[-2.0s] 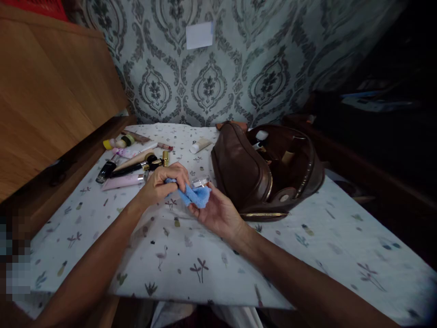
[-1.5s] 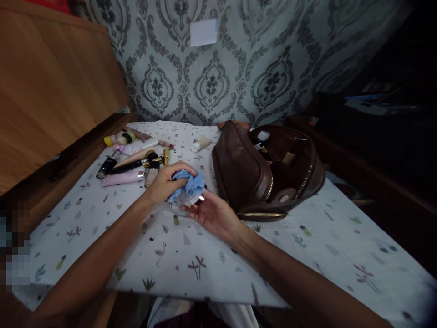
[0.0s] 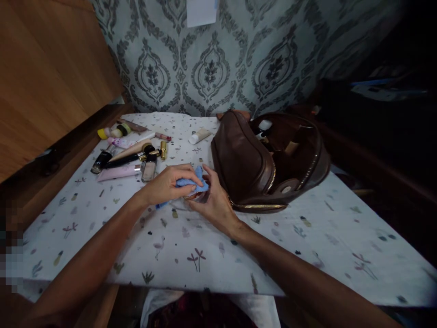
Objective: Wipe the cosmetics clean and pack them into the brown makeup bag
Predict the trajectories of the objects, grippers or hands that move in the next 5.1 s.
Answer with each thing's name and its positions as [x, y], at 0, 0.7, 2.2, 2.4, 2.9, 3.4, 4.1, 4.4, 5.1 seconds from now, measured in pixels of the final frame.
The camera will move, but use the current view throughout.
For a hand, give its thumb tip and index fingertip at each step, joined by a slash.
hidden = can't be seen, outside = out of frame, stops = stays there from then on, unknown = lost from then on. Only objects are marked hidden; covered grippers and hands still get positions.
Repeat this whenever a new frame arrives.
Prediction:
blue cleaning cloth: [193, 183] [174, 190] [175, 190] [170, 196] [170, 197] [169, 197] stops
left hand: [195, 186]/[203, 188] [197, 199]/[203, 172] [195, 202]/[202, 173] [196, 188]/[194, 178] [195, 196]/[194, 181] [193, 200]/[196, 170] [194, 197]/[197, 182] [193, 194]/[197, 179] [193, 198]/[201, 178]
right hand: [186, 200]/[200, 165] [184, 201]/[199, 165] [186, 199]/[198, 176] [187, 200]/[197, 177] [187, 200]/[197, 176] [186, 199]/[196, 175] [184, 203]/[195, 180] [185, 199]/[194, 184] [191, 187]/[191, 184]

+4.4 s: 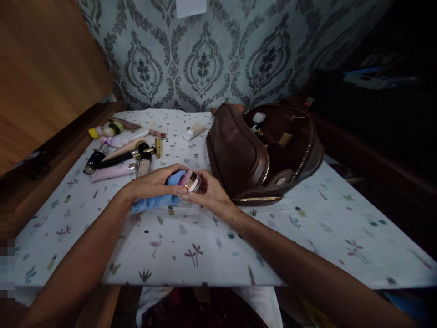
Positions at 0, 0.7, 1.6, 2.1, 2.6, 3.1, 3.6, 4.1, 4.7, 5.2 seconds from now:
blue cleaning cloth: [163, 196] [161, 196] [162, 192] [226, 151] [247, 152] [238, 154] [238, 154] hidden hidden hidden
round jar with pink lid: [194, 182] [192, 181] [195, 171] [281, 126] [281, 139] hidden hidden hidden [274, 159] [274, 159]
brown leather makeup bag: [263, 154] [263, 154] [263, 154] [263, 154] [266, 160] [259, 150] [258, 151] [257, 150] [255, 154] [267, 143]
left hand: [187, 190]/[192, 175] [188, 194]/[196, 174] [185, 154]/[192, 160] [265, 100]/[249, 126] [269, 146]/[257, 154] [260, 146]/[264, 146] [259, 146]/[264, 147] [259, 147]/[264, 147] [259, 147]/[264, 146] [259, 149]/[276, 145]
right hand: [180, 195]/[189, 180] [186, 183]/[186, 181] [201, 186]/[203, 177] [294, 124]/[296, 118] [290, 134]/[286, 130] [271, 147]/[273, 147] [278, 151]/[270, 148] [278, 156]/[268, 156] [306, 175]/[291, 187] unknown

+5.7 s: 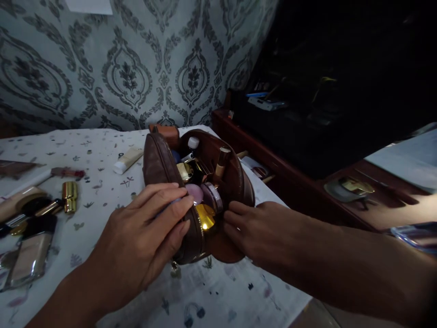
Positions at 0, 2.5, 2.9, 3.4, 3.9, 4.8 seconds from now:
blue cleaning cloth: hidden [27, 294] [53, 271] outside [57, 327] [57, 321]
beige foundation bottle with black cap: [32, 253] [17, 224] [73, 243] [78, 294] [87, 284] [85, 319]
left hand: [182, 218]/[198, 200] [43, 229]/[36, 222] [71, 252]/[74, 224] [47, 260]/[69, 239] [86, 311]/[77, 231] [73, 304]/[69, 237]

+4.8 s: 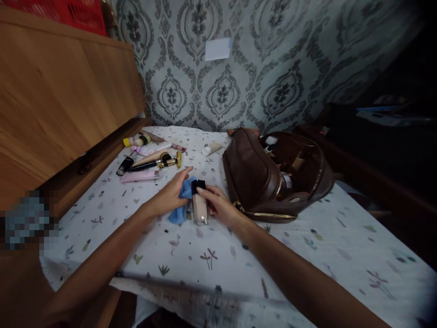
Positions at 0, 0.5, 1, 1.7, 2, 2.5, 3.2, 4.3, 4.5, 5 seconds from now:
blue cleaning cloth: [182, 202] [185, 197] [184, 186] [184, 182] [189, 188] [188, 198] [184, 184] [185, 192] [182, 184] [182, 183]
beige foundation bottle with black cap: [199, 203] [205, 196] [195, 192] [196, 198] [199, 194] [206, 187] [198, 191] [199, 190] [198, 192] [194, 193]
left hand: [188, 200]/[193, 169] [196, 192]/[191, 187] [191, 179]/[188, 181] [190, 178]/[188, 177] [197, 186]/[197, 184] [200, 201]/[199, 202] [191, 182]/[190, 178] [193, 193]/[186, 190] [189, 182]/[182, 181] [186, 179]/[186, 181]
right hand: [195, 189]/[196, 195] [204, 180]/[208, 192] [199, 188]/[198, 189] [196, 187]/[196, 193] [199, 182]/[200, 190] [208, 176]/[210, 187] [195, 187]/[199, 187] [199, 184]/[201, 188] [198, 187]/[195, 183] [198, 186]/[191, 177]

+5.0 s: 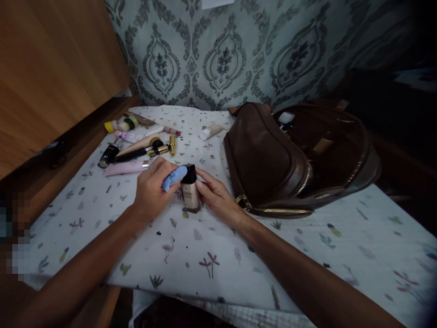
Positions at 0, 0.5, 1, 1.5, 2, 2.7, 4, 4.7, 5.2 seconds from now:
blue cleaning cloth: [174, 178] [197, 214] [169, 173] [196, 209] [183, 183] [197, 206] [177, 177] [208, 215] [181, 186]
beige foundation bottle with black cap: [190, 190] [202, 179] [192, 189] [202, 178] [196, 186] [200, 175] [194, 193] [206, 181] [207, 180]
left hand: [179, 173]/[179, 176] [198, 208]/[203, 212] [178, 169]/[175, 165] [203, 207]/[204, 206] [190, 183]/[192, 178] [204, 204]/[208, 199] [185, 172]/[185, 164] [208, 213]/[220, 215] [186, 184]/[189, 178]
right hand: [195, 182]/[186, 168] [204, 169]/[201, 180] [195, 179]/[190, 180] [203, 172]/[200, 174] [197, 182]/[195, 173] [199, 176]/[198, 174] [194, 180]/[188, 180] [203, 170]/[199, 180] [210, 170]/[204, 174]

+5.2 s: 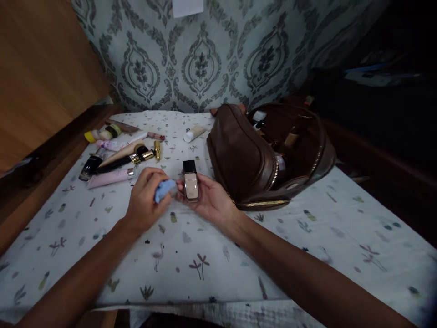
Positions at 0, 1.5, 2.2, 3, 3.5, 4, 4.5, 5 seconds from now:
blue cleaning cloth: [165, 190] [158, 200] [167, 205] [168, 191] [171, 203] [286, 221] [278, 232] [277, 231]
beige foundation bottle with black cap: [191, 181] [183, 198] [191, 181] [184, 180] [204, 180] [352, 123] [317, 148] [313, 154]
left hand: [169, 188]/[171, 181] [176, 184]/[169, 190] [187, 192]/[177, 196] [183, 195]/[174, 189] [195, 202]/[189, 178] [292, 228]/[291, 184] [253, 232]/[301, 192] [251, 229]/[299, 192]
right hand: [193, 172]/[187, 176] [181, 174]/[180, 205] [198, 163]/[185, 176] [178, 183]/[185, 176] [195, 195]/[204, 164] [357, 128]/[377, 81] [314, 161]/[306, 137] [303, 169]/[288, 148]

